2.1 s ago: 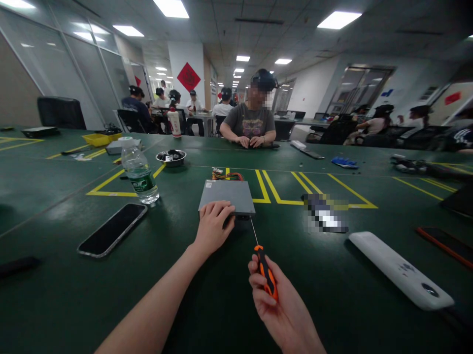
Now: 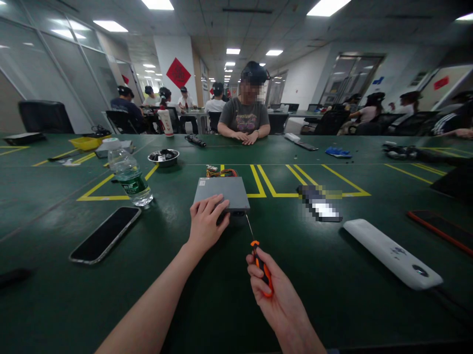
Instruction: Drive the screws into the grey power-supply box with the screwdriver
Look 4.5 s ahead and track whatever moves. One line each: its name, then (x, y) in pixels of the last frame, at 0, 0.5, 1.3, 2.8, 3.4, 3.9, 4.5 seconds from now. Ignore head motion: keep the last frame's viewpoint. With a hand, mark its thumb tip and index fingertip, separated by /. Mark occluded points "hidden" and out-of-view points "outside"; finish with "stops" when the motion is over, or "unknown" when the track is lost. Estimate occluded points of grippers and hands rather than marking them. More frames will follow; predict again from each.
orange and black screwdriver: (259, 259) (259, 259) (258, 259) (243, 262) (238, 260) (241, 261) (235, 262)
right hand: (258, 252)/(257, 252) (258, 250)/(256, 250) (260, 252)/(253, 250) (244, 252)/(236, 256) (238, 250)/(233, 253) (240, 250)/(235, 255) (236, 246)/(228, 252)

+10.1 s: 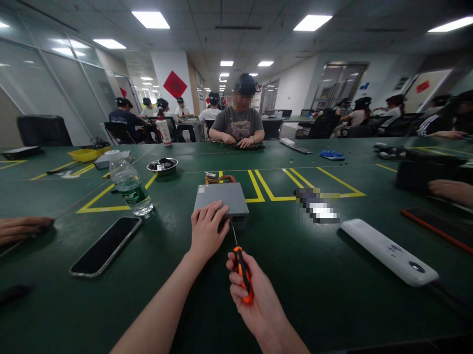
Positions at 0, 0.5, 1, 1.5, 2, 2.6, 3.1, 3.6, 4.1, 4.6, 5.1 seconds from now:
orange and black screwdriver: (241, 265) (240, 265) (243, 263) (243, 265) (241, 264) (242, 265) (242, 265) (250, 268) (257, 266) stops
left hand: (226, 220)/(229, 209) (226, 220)/(228, 209) (227, 220)/(229, 209) (226, 220)/(229, 209) (226, 220)/(228, 209) (227, 220)/(229, 209) (226, 220)/(229, 209) (227, 220)/(229, 209) (225, 219)/(230, 208) (224, 219)/(229, 208) (216, 220)/(220, 224)
right hand: (243, 253)/(234, 255) (242, 253)/(235, 254) (242, 253)/(237, 254) (242, 252)/(236, 254) (242, 252)/(234, 253) (241, 253)/(238, 255) (241, 252)/(238, 254) (249, 254)/(243, 259) (255, 253)/(250, 258) (255, 251)/(251, 256) (255, 255)/(250, 255)

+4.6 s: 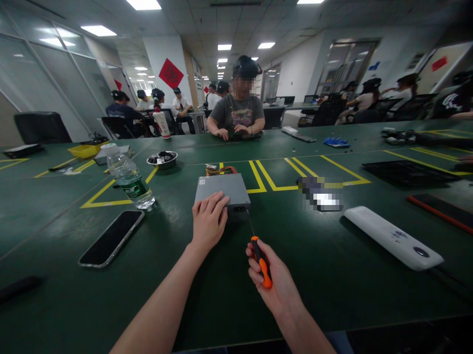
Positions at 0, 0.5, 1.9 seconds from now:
left hand: (225, 210)/(230, 199) (217, 211)/(221, 215) (225, 212)/(230, 200)
right hand: (257, 240)/(252, 245) (257, 244)/(251, 244) (256, 253)/(264, 244)

